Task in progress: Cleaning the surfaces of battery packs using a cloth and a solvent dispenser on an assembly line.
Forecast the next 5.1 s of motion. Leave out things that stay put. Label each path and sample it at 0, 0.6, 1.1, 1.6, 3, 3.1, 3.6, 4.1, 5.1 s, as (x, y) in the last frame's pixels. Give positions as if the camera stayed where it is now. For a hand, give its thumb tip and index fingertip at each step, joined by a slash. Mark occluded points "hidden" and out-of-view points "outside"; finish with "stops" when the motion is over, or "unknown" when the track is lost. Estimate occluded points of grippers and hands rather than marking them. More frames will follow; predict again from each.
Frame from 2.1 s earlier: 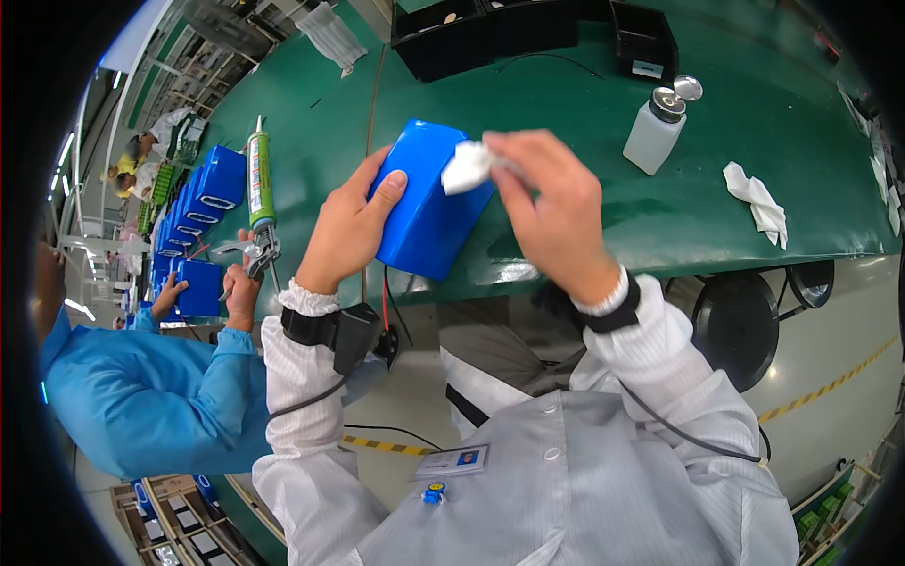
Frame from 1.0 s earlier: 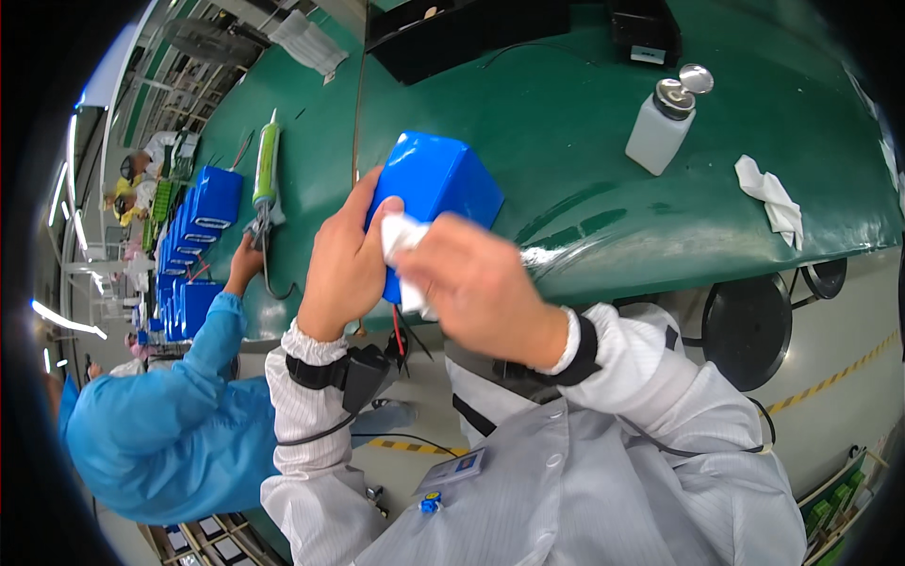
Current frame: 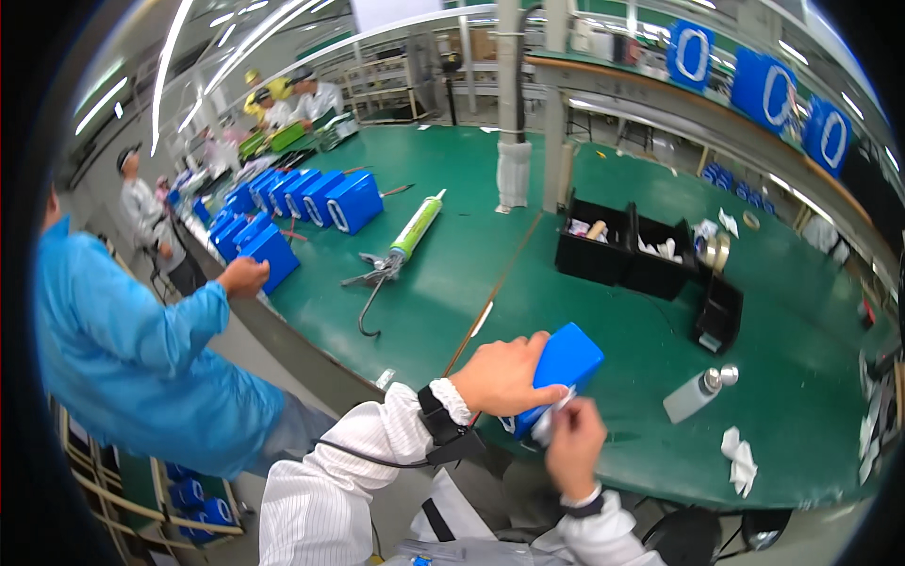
blue battery pack: (563, 368) (589, 358) (595, 359) (604, 356) (549, 374) (550, 372) (550, 365) (542, 377) (545, 369)
white wiping cloth: (552, 417) (611, 401) hidden hidden (563, 399) (584, 384) (542, 403) (595, 366) (546, 397)
left hand: (565, 392)/(539, 334) (585, 388)/(561, 346) (593, 390)/(567, 350) (602, 389)/(574, 346) (553, 361)/(533, 328) (552, 361)/(533, 328) (547, 360)/(524, 329) (542, 361)/(529, 326) (545, 391)/(525, 325)
right hand: (564, 410)/(564, 410) (615, 374)/(619, 370) (591, 412)/(592, 411) (611, 393)/(616, 385) (549, 412)/(555, 408) (568, 394)/(572, 391) (540, 408)/(545, 406) (587, 364)/(589, 364) (553, 398)/(556, 395)

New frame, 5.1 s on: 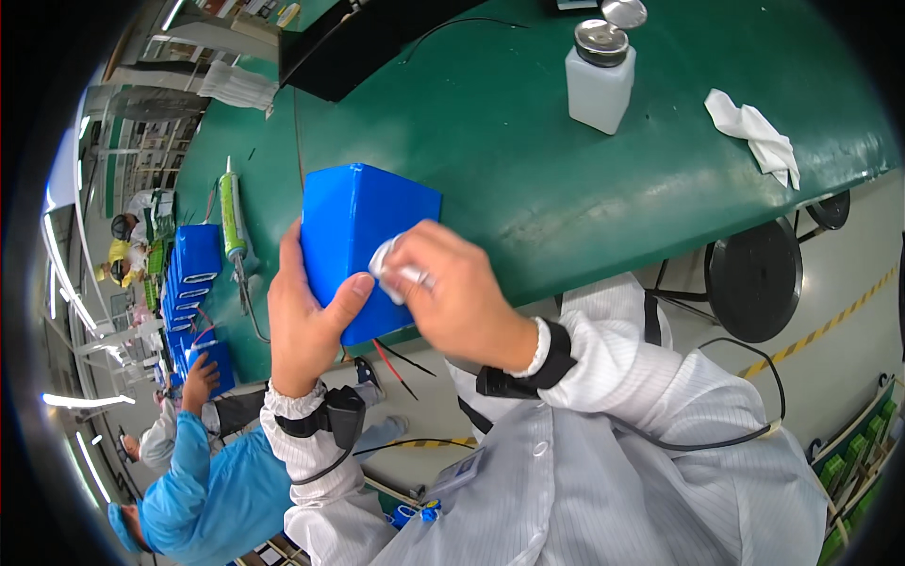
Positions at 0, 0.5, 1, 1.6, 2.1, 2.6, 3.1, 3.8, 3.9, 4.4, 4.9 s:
blue battery pack: (365, 238) (352, 251) (338, 249) (360, 238) (362, 234) (377, 228) (384, 209) (369, 197) (358, 204) (366, 215) (400, 190)
white wiping cloth: (392, 266) (412, 273) (346, 223) (400, 339) (447, 302) (507, 256) (523, 178) (516, 231) (531, 268) (372, 191) (323, 237)
left hand: (370, 273)/(313, 217) (304, 262)/(304, 219) (309, 255)/(305, 204) (307, 250)/(305, 205) (308, 244)/(307, 197) (354, 262)/(319, 190) (379, 241)/(328, 177) (362, 239)/(332, 160) (357, 253)/(325, 156) (390, 275)/(321, 219) (420, 271)/(344, 223)
right hand: (403, 257)/(402, 252) (414, 309)/(408, 304) (367, 241)/(358, 236) (421, 338)/(409, 335) (412, 353)/(401, 351) (513, 269)/(506, 257) (524, 213)/(511, 201) (559, 200)/(560, 183) (556, 206)/(556, 190) (370, 170)/(361, 137) (379, 345)/(329, 234)

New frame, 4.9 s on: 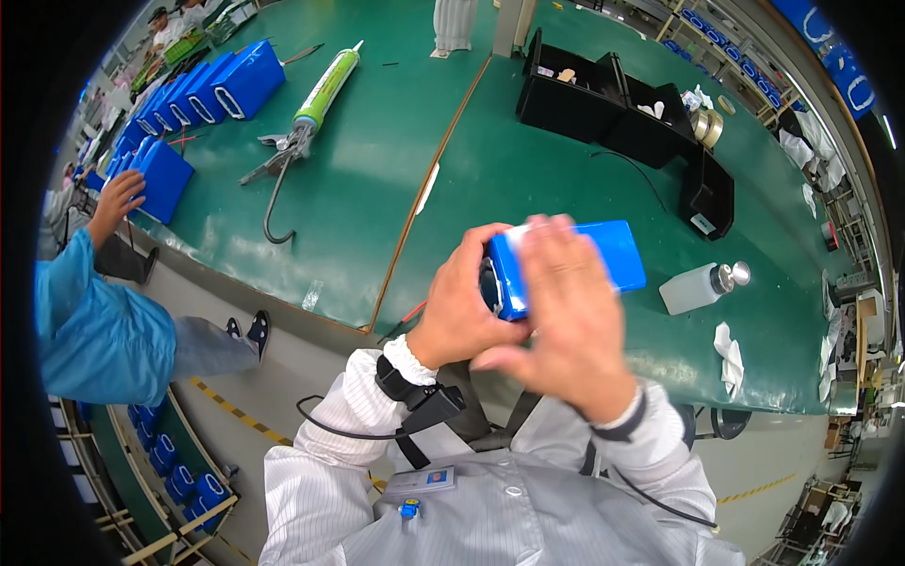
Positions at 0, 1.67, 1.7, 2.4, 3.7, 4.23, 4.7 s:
blue battery pack: (587, 259) (541, 266) (542, 266) (523, 263) (471, 376) (479, 405) (486, 402)
white wiping cloth: (520, 235) (597, 352) (596, 351) (579, 356) (559, 415) (557, 438) (562, 437)
left hand: (537, 317)/(508, 231) (554, 272)/(512, 200) (557, 280)/(511, 200) (503, 302)/(516, 178) (417, 417)/(413, 335) (439, 447)/(413, 339) (442, 441)/(425, 343)
right hand: (477, 353)/(529, 238) (596, 366)/(595, 329) (596, 366)/(595, 328) (588, 356)/(589, 334) (555, 395)/(533, 346) (547, 411)/(529, 368) (556, 409)/(536, 366)

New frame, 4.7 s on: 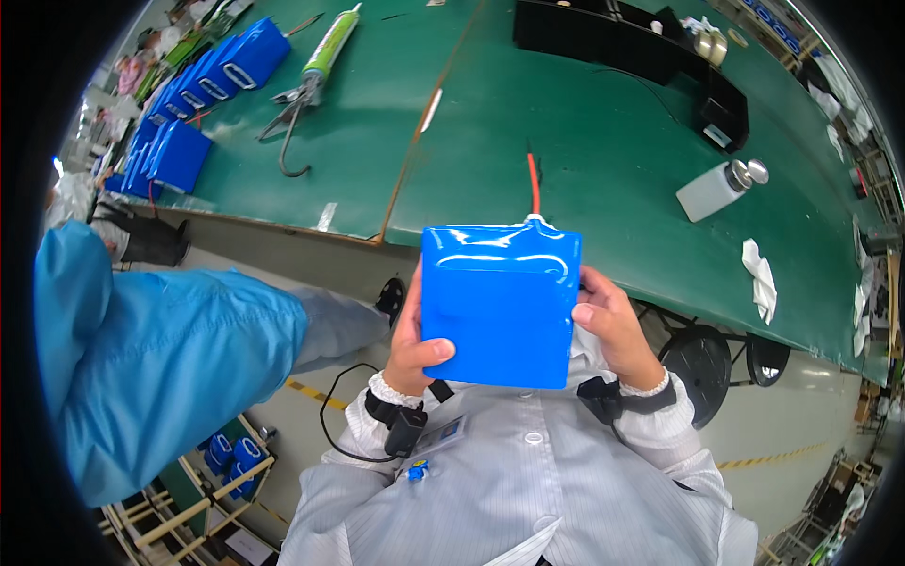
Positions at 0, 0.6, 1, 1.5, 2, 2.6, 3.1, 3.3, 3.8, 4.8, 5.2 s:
blue battery pack: (499, 304) (487, 303) (478, 293) (503, 272) (517, 282) (523, 268) (534, 274) (551, 281) (549, 280) (551, 251) (557, 242)
white wiping cloth: (583, 344) (576, 343) (563, 353) (573, 340) (602, 299) (609, 313) hidden hidden hidden (632, 323) hidden
left hand: (451, 343)/(439, 252) (413, 319)/(478, 265) (418, 308)/(472, 265) (414, 280)/(493, 251) (441, 301)/(489, 255) (467, 300)/(475, 240) (501, 306)/(474, 223) (528, 317)/(475, 218) (527, 312)/(473, 217) (483, 246)/(504, 229) (458, 197)/(517, 210)
right hand: (572, 306)/(553, 271) (535, 337)/(547, 288) (518, 361)/(533, 272) (533, 351)/(557, 253) (563, 299)/(604, 219) (571, 328)/(593, 241) (579, 319)/(595, 246) (581, 316)/(599, 247) (571, 330)/(587, 259) (584, 338)/(619, 244) (593, 296)/(615, 204)

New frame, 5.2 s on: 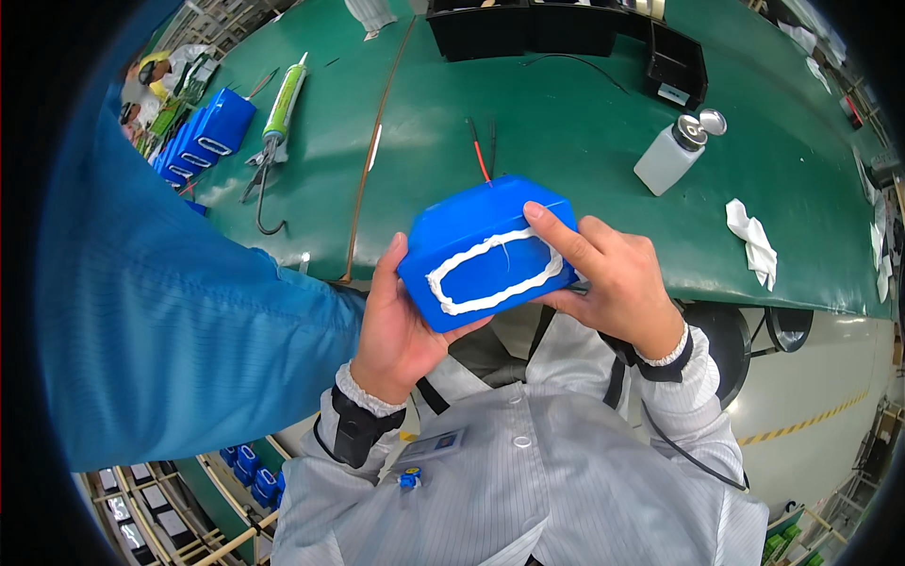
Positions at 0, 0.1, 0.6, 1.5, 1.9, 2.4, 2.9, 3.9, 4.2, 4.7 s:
blue battery pack: (488, 255) (487, 252) (492, 252) (514, 263) (515, 195) (507, 187) (499, 227) (526, 208) stops
white wiping cloth: hidden hidden hidden (585, 242) (601, 210) (578, 196) (561, 218) (583, 199) (577, 198) (575, 211)
left hand: (386, 234)/(453, 229) (385, 228)/(453, 227) (392, 224)/(457, 227) (456, 303)/(445, 234) (478, 284)/(413, 172) (433, 201)/(446, 164) (425, 165)/(463, 180) (527, 280)/(486, 168) (527, 304)/(496, 173) (530, 316)/(471, 194)
right hand: (543, 300)/(523, 206) (542, 290)/(520, 207) (516, 347)/(483, 290) (580, 242)/(567, 220) (587, 215)/(593, 177) (568, 213)/(573, 168) (549, 232)/(547, 198) (596, 234)/(602, 203) (567, 226)/(572, 211) (566, 242)/(569, 221)

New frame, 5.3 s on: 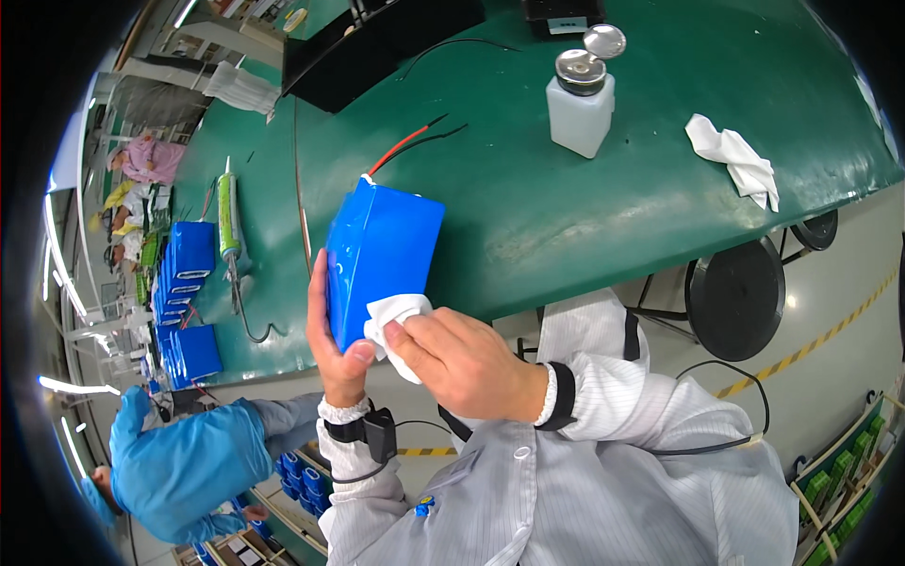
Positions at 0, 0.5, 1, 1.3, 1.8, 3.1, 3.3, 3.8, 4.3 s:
blue battery pack: (382, 262) (368, 262) (375, 228) (360, 240) (404, 270) (391, 267) (391, 267) (373, 251) (243, 366)
white wiping cloth: (396, 325) (410, 199) (326, 270) (352, 292) (527, 262) (676, 67) (676, 67) (676, 67) hidden
solvent dispenser bottle with metal lid: (580, 108) (580, 108) (580, 108) (580, 108) (580, 108) (584, 80) (583, 69) (626, 72) (288, 231)
left hand: (373, 341)/(331, 248) (342, 333)/(329, 242) (341, 319)/(330, 245) (332, 324)/(331, 236) (427, 334)/(354, 243) (453, 234)/(426, 191) (458, 216)/(434, 171) (486, 181)/(460, 144) (365, 318)/(334, 272)
right hand: (429, 334)/(404, 300) (417, 250)/(397, 215) (359, 309)/(332, 273) (395, 312)/(357, 296) (562, 259)/(534, 238) (603, 114)/(614, 57) (576, 97)/(593, 42) (650, 99)/(673, 69) (410, 184)/(390, 153)

